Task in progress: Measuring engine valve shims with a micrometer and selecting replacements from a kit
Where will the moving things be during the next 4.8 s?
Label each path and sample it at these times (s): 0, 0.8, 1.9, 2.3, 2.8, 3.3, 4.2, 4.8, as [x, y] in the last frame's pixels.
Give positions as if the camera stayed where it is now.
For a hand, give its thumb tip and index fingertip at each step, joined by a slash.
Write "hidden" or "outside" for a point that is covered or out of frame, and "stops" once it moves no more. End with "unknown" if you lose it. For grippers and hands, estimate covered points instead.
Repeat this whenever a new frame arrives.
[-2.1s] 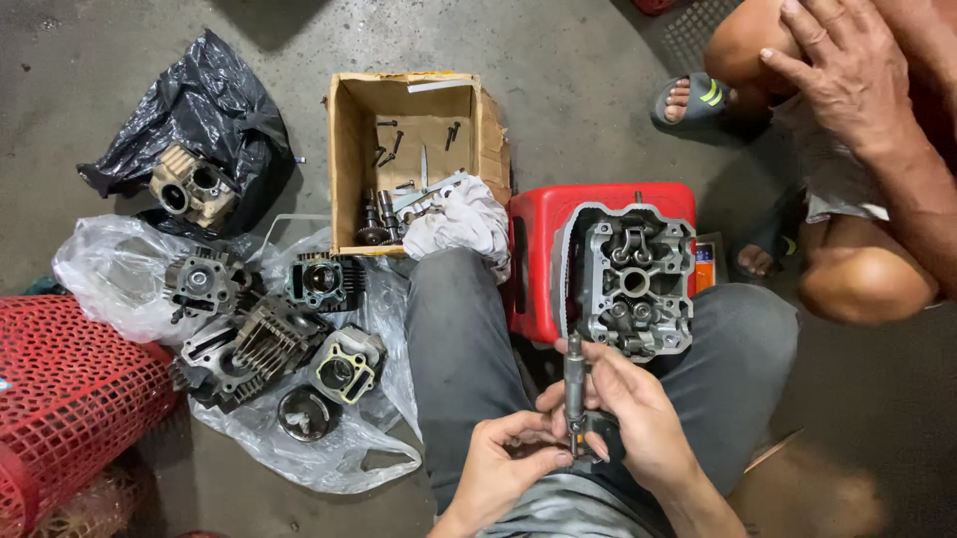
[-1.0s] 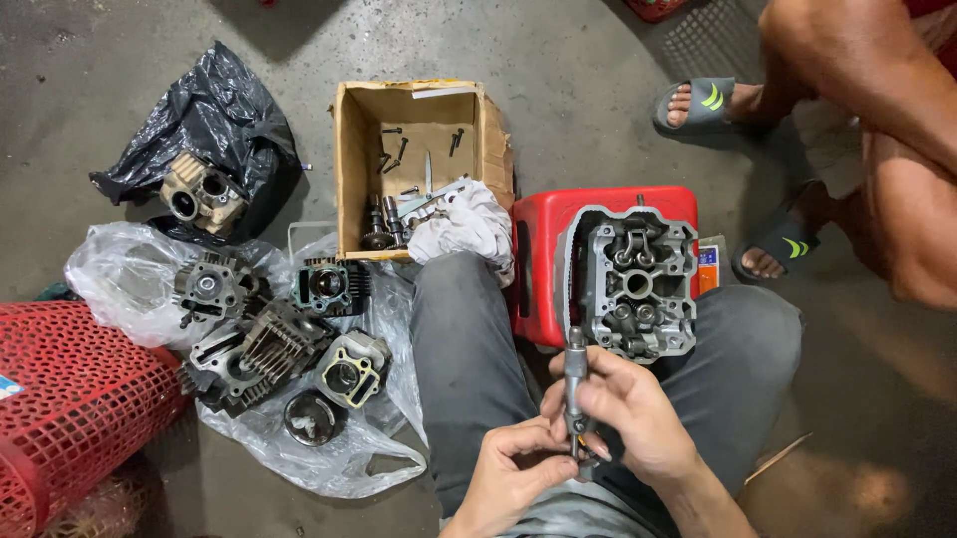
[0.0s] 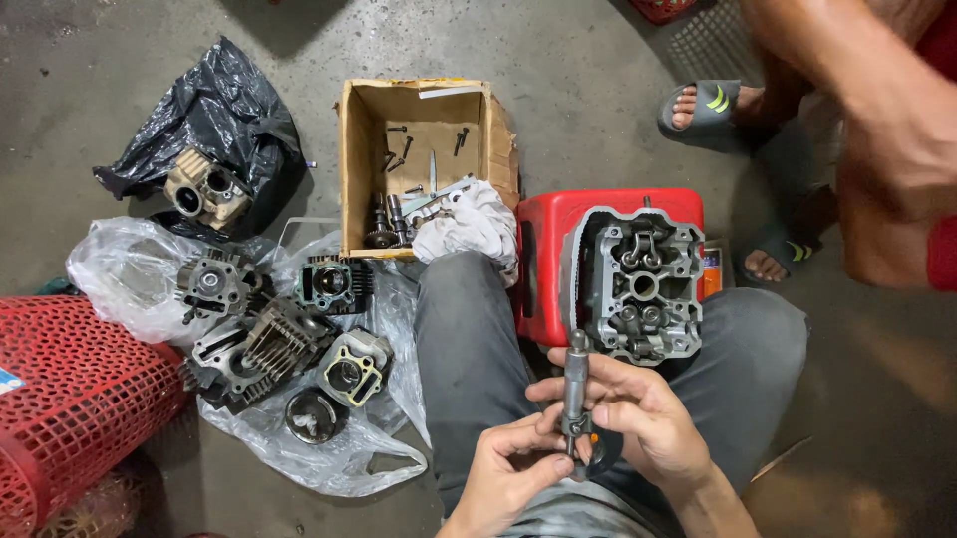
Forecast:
grey metal micrometer: [576, 408] [579, 415] [566, 427] [568, 427] [571, 428] [571, 428] [575, 423] [550, 434]
left hand: [567, 468]/[573, 455] [565, 485]/[566, 473] [557, 498]/[562, 487] [559, 503]/[566, 490] [560, 503]/[568, 492] [560, 504]/[567, 491] [565, 489]/[567, 475] [555, 473]/[533, 471]
right hand: [600, 422]/[554, 357] [581, 422]/[563, 354] [623, 358]/[586, 367] [608, 380]/[580, 358] [610, 381]/[583, 360] [607, 381]/[581, 360] [589, 409]/[556, 380] [553, 426]/[528, 409]

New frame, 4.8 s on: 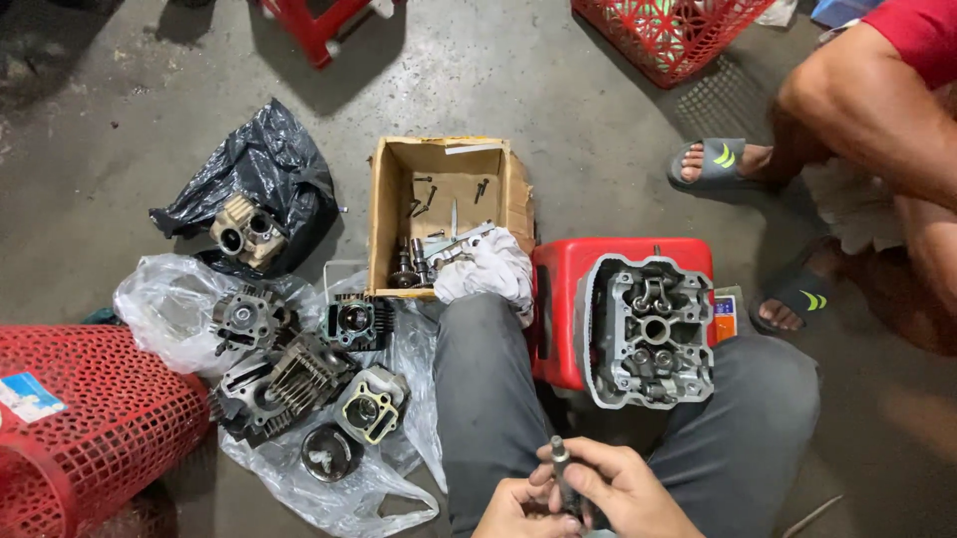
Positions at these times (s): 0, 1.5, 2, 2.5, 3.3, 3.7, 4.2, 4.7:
grey metal micrometer: [567, 481] [808, 453] [727, 339] [624, 484] [751, 386] [773, 422] [666, 473] [602, 416]
slim orange and blue case: [724, 318] [724, 318] [715, 320] [583, 447] [498, 400] stops
clear shim kit box with coloured rows: hidden [776, 331] [776, 331] [776, 331] [764, 325] [774, 368] [623, 476] [624, 482]
right hand: [569, 473]/[545, 455] [789, 468]/[816, 466] [721, 339]/[730, 351] [625, 508]/[632, 479] [759, 336]/[763, 356] [788, 386]/[789, 383] [647, 476]/[651, 457] [599, 438]/[605, 418]

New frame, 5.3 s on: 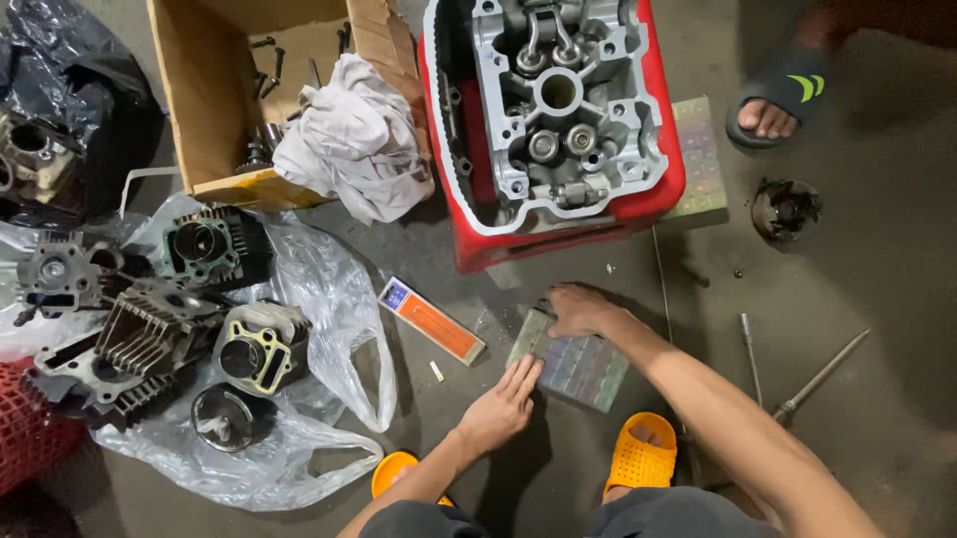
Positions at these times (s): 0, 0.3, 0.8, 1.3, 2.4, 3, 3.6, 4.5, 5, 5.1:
grey metal micrometer: [544, 306] [549, 306] [611, 343] [620, 336] [568, 348] [584, 303] stops
clear shim kit box with coloured rows: [570, 362] [574, 364] [566, 356] [577, 358] [613, 316] [605, 319] [679, 302] stops
left hand: [526, 406]/[521, 389] [523, 406]/[518, 393] [527, 409]/[521, 399] [531, 399]/[526, 386] [529, 410]/[526, 405] [508, 384]/[508, 386] [572, 325]/[572, 322] [592, 360]/[596, 348] [597, 323]/[600, 312] [605, 330]/[609, 316]
right hand: [558, 333]/[557, 310] [557, 335]/[555, 306] [605, 366]/[612, 346] [614, 365]/[622, 349] [558, 365]/[563, 344] [643, 330]/[648, 313] [705, 331]/[705, 326] [609, 364]/[607, 355] [626, 313]/[624, 309] [651, 326]/[648, 322]

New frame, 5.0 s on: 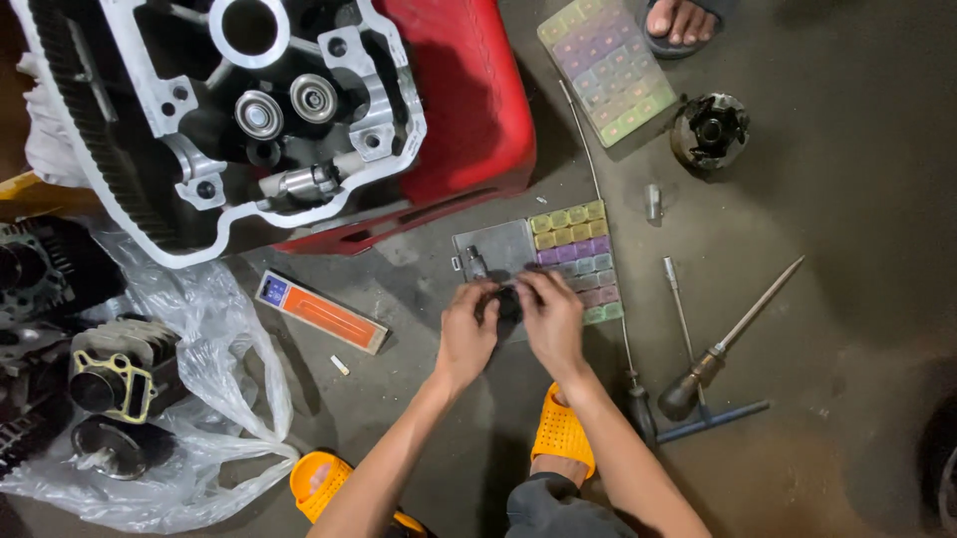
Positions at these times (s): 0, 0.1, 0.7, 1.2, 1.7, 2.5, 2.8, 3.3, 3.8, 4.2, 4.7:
clear shim kit box with coloured rows: [573, 265] [573, 265] [573, 267] [571, 268] [571, 267] [568, 279] [566, 290] stops
pink compartment strip: [598, 297] [598, 297] [598, 297] [581, 299] [578, 299] [606, 314] [477, 366] [215, 500] [235, 474] [255, 508] [366, 440]
left hand: [491, 298]/[496, 284] [498, 305]/[503, 288] [547, 308]/[543, 296] [540, 303]/[540, 297] [536, 309]/[543, 289] [541, 292]/[524, 281] [497, 331]/[502, 308] [359, 414]/[369, 353] [377, 396]/[375, 351] [335, 397]/[383, 331] [422, 370]/[453, 330]
right hand: [518, 284]/[514, 280] [549, 294]/[544, 290] [619, 291]/[623, 277] [618, 298]/[617, 276] [620, 296]/[620, 275] [638, 311]/[652, 294] [556, 354]/[541, 342] [363, 430]/[349, 393] [375, 391]/[369, 384] [354, 409]/[329, 369] [389, 409]/[378, 386]

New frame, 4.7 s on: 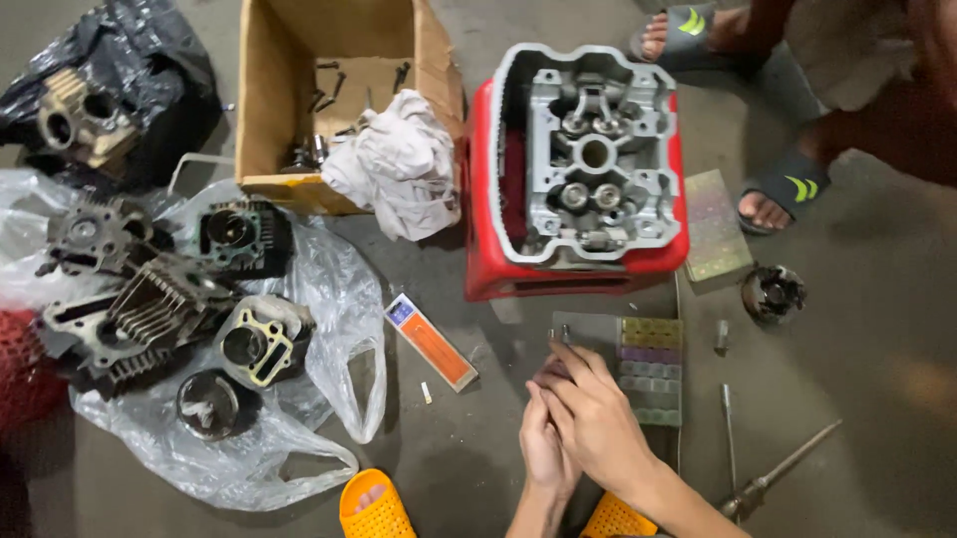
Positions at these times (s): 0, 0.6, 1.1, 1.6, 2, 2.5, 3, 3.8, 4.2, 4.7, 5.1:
pink compartment strip: [561, 402] [593, 394] [592, 396] [587, 400] [597, 398] [604, 401] [612, 408] [601, 418] [629, 399] [638, 395] [661, 405]
left hand: [530, 388]/[562, 364] [581, 393]/[588, 373] [590, 404]/[593, 376] [593, 409]/[592, 383] [595, 412]/[599, 386] [599, 412]/[603, 387] [606, 422]/[617, 399] [590, 434]/[597, 412] [623, 405]/[636, 387] [602, 395]/[610, 385] [600, 410]/[604, 398]
right hand: [542, 398]/[534, 379] [596, 410]/[599, 383] [602, 415]/[598, 395] [598, 420]/[599, 394] [613, 421]/[609, 402] [611, 419]/[606, 407] [618, 428]/[619, 409] [610, 439]/[614, 432] [632, 411]/[640, 410] [663, 399]/[661, 394] [610, 408]/[603, 401]

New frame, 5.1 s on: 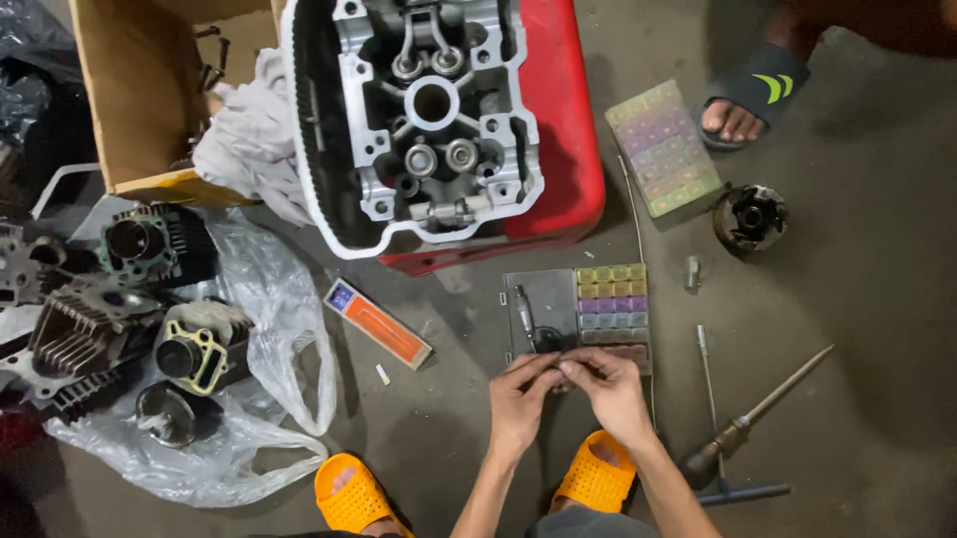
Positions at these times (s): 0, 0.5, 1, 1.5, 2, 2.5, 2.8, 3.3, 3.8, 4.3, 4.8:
grey metal micrometer: [529, 323] [524, 326] [544, 373] outside outside outside [232, 505] outside outside [211, 529] [251, 487]
small round metal shim: hidden hidden hidden hidden [363, 456] [367, 464] [364, 470] [373, 459] [368, 463] [363, 477] [362, 482]
left hand: [555, 374]/[559, 361] [430, 370]/[443, 363] [268, 441]/[297, 418] [336, 439]/[362, 424] [338, 469]/[348, 431] [350, 478]/[359, 455] [351, 474]/[356, 458] [354, 466]/[363, 431] [350, 471]/[357, 441] [347, 493]/[360, 428] [351, 495]/[356, 435]
right hand: [569, 369]/[561, 362] [556, 349]/[555, 335] [551, 396]/[544, 365] outside/[526, 393] outside/[207, 378] outside/[190, 378] [277, 464]/[303, 386] [256, 460]/[252, 335] [270, 436]/[244, 413] [264, 428]/[256, 332] [314, 383]/[289, 365]

